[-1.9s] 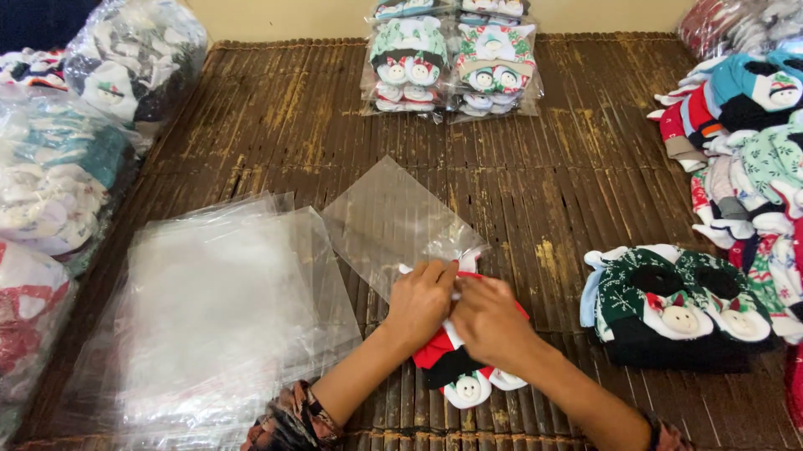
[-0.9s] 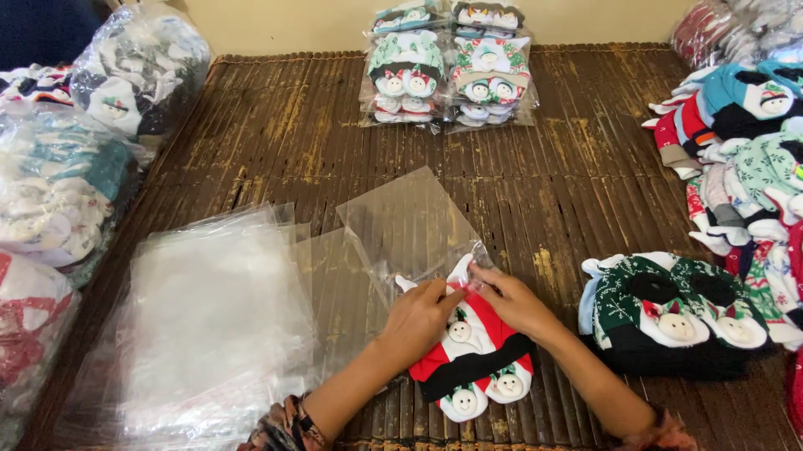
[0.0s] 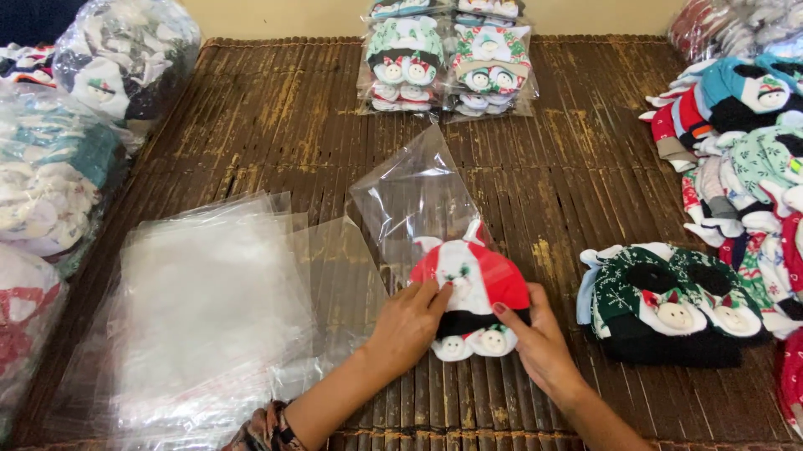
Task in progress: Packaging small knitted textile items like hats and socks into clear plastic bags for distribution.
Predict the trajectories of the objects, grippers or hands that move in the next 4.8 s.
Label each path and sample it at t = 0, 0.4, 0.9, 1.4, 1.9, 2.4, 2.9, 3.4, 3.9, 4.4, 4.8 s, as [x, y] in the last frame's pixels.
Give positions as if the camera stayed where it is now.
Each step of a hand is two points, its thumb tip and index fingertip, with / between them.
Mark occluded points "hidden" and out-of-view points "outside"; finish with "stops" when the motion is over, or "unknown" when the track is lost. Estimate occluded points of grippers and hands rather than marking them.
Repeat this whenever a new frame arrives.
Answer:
red and white hat with matching booties: [469, 294] [457, 304] [448, 294] [450, 293] [438, 258] [454, 277] [454, 247] [457, 256] [458, 256] [436, 221] [433, 224]
clear plastic bag: [422, 213] [406, 240] [420, 251] [424, 256] [430, 235] [455, 253] [454, 234] [453, 252] [454, 255] [439, 239] [444, 244]
left hand: [436, 304]/[444, 283] [456, 289]/[462, 253] [459, 310]/[477, 278] [443, 356]/[442, 290] [426, 321]/[428, 267] [422, 338]/[425, 275] [432, 303]/[426, 257] [433, 292]/[436, 275] [461, 302]/[478, 272] [453, 291]/[466, 274] [399, 271]/[396, 265]
right hand: [499, 316]/[506, 289] [487, 310]/[486, 287] [491, 309]/[495, 274] [519, 328]/[488, 251] [475, 322]/[476, 243] [499, 342]/[490, 273] [476, 311]/[482, 257] [507, 296]/[505, 287] [464, 336]/[464, 307] [432, 295]/[421, 243] [507, 323]/[494, 322]

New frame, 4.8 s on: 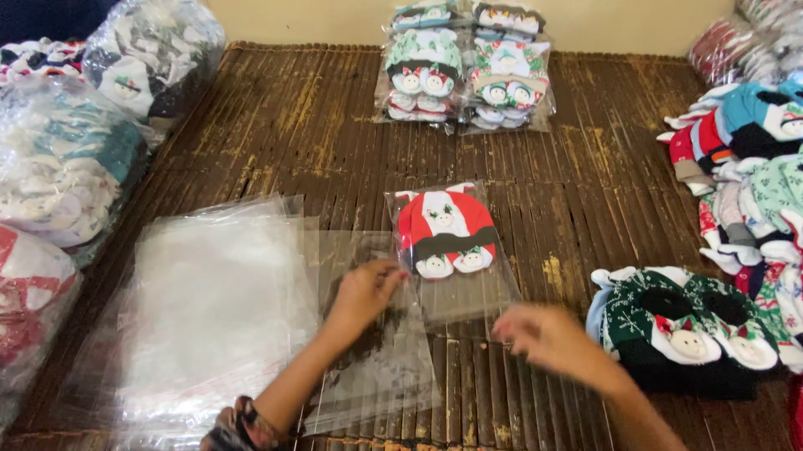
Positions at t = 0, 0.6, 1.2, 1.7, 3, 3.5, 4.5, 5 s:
red and white hat with matching booties: [445, 232] [445, 232] [439, 234] [446, 227] [456, 205] [423, 152] [411, 133] [411, 133]
clear plastic bag: [452, 251] [442, 251] [444, 258] [448, 241] [456, 207] [423, 153] [410, 135] [410, 135]
clear plastic bag: [366, 326] [366, 326] [366, 326] [366, 326] [366, 326] [366, 326] [398, 253] [343, 245]
left hand: [405, 276]/[402, 270] [392, 270]/[386, 271] [388, 282]/[387, 281] [395, 262]/[393, 262] [408, 227]/[403, 213] [382, 169]/[383, 161] [451, 347]/[459, 308] [357, 326]/[373, 284]
right hand: [512, 333]/[499, 331] [537, 263]/[529, 268] [507, 266]/[504, 275] [517, 241]/[512, 248] [508, 228]/[510, 205] [461, 184]/[456, 165] [476, 335]/[471, 311] [649, 369]/[642, 286]

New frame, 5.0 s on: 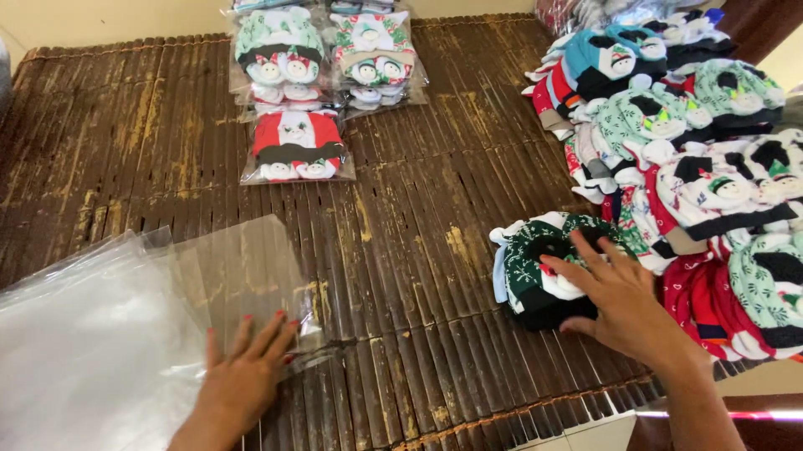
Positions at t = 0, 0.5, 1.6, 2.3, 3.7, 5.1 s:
clear plastic bag: [241, 294] [222, 308] stops
dark green snowflake hat: [565, 269] [580, 212] [393, 309] [396, 303] [397, 288] [395, 289]
green bootie with white face: [557, 261] hidden [383, 324] [375, 315] [391, 346] [400, 353]
green bootie with white face: [605, 248] hidden [418, 303] [457, 267] stops
left hand: [284, 367]/[291, 319] [321, 345]/[311, 286] [370, 314]/[363, 298] [363, 286]/[340, 253] [390, 324]/[393, 315] [370, 297]/[371, 286]
right hand: [565, 330]/[548, 258] [600, 203]/[597, 188] [425, 299]/[421, 282] [390, 337]/[374, 315] [403, 365]/[388, 340] [419, 350]/[410, 338]

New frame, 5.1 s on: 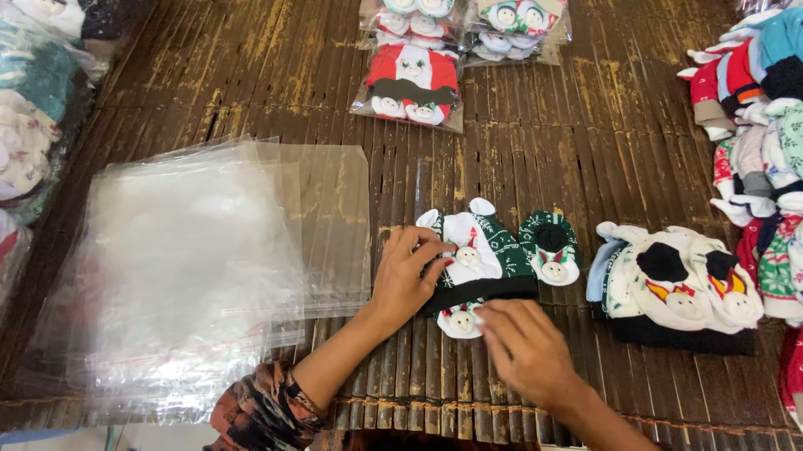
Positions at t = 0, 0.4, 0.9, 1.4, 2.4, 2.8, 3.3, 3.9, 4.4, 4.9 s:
green bootie with white face: [550, 248] [552, 247] [543, 244] [481, 288] [511, 306] [501, 306] [509, 313] [511, 313] [503, 314] [503, 316]
left hand: [447, 260]/[451, 249] [462, 290]/[468, 283] [480, 303]/[484, 289] [446, 275]/[482, 266] [480, 298]/[490, 285] [478, 297]/[489, 283] [476, 303]/[490, 287] [452, 307]/[464, 291] [447, 304]/[453, 296] [451, 310]/[462, 306]
right hand: [484, 326]/[478, 312] [572, 292]/[563, 254] [553, 264]/[554, 251] [503, 340]/[480, 321] [533, 333]/[529, 314] [510, 324]/[504, 298] [551, 317]/[538, 299] [528, 304]/[526, 298] [511, 304]/[509, 302] [498, 318]/[502, 313]

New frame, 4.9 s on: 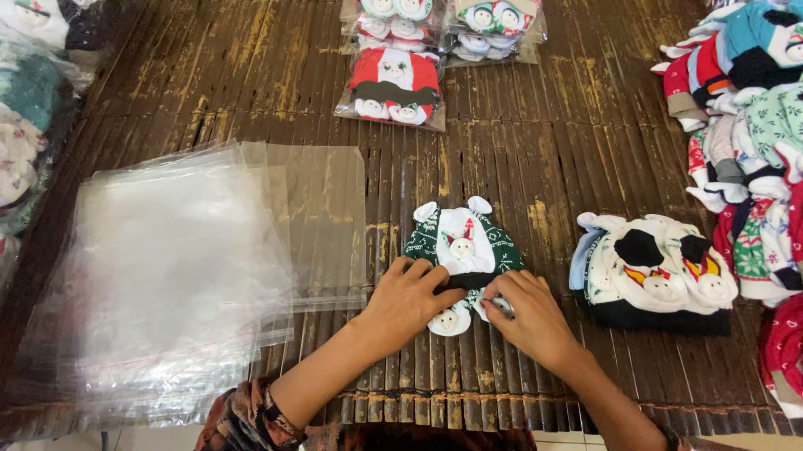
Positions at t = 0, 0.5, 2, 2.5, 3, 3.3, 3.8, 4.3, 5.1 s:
clear plastic bag: [307, 227] [307, 227] [299, 219] [402, 209] [425, 217] [431, 209] [415, 200] [421, 210] [433, 218]
dark green snowflake hat: [462, 249] [463, 251] [462, 255] [462, 255] [462, 255] [465, 256] [453, 274] [481, 307] [483, 309]
green bootie with white face: [449, 316] [449, 316] [449, 316] [449, 316] [449, 316] [448, 314] [443, 334] [513, 370] [512, 371]
green bootie with white face: [492, 304] [496, 306] [496, 306] [496, 306] [496, 306] [498, 305] [493, 311] [535, 338] [532, 339]
left hand: [440, 300]/[451, 295] [445, 299]/[447, 301] [307, 271]/[300, 271] [419, 259]/[414, 253] [403, 261]/[411, 258] [408, 250]/[412, 249] [412, 240]/[417, 238] [442, 272]/[440, 272] [445, 283]/[452, 269]
right hand: [487, 307]/[491, 302] [513, 281]/[504, 274] [509, 293]/[505, 282] [461, 275]/[453, 270] [500, 257]/[490, 269] [500, 273]/[527, 267] [478, 273]/[485, 253] [513, 297]/[518, 266] [504, 306]/[524, 258]

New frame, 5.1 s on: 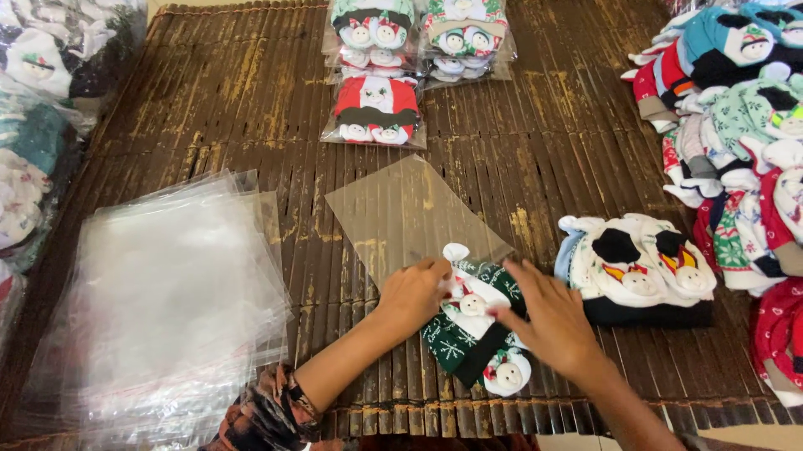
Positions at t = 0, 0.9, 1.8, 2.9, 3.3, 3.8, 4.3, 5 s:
clear plastic bag: [414, 228] [402, 221] [374, 226] [367, 220] [374, 219] [352, 238] [409, 223] [413, 225]
dark green snowflake hat: [472, 313] [496, 316] [461, 296] [453, 292] [453, 292] [446, 289] [446, 289] [441, 265]
green bootie with white face: [506, 372] [517, 387] [472, 362] [474, 350] [476, 342] [473, 340] [459, 352] [450, 328]
green bootie with white face: [521, 338] [553, 359] [519, 317] [499, 318] [493, 307] [496, 303] [487, 319] [483, 309]
left hand: [435, 291]/[440, 276] [418, 258]/[421, 256] [416, 256]/[426, 255] [442, 279]/[448, 256] [439, 284]/[454, 275] [429, 264]/[422, 222] [455, 291]/[483, 267] [445, 343]/[443, 287]
right hand: [491, 308]/[509, 260] [511, 319]/[518, 273] [435, 316]/[422, 276] [485, 287]/[491, 273] [478, 280]/[485, 264] [464, 253]/[464, 240] [479, 254]/[490, 247] [506, 303]/[470, 258]

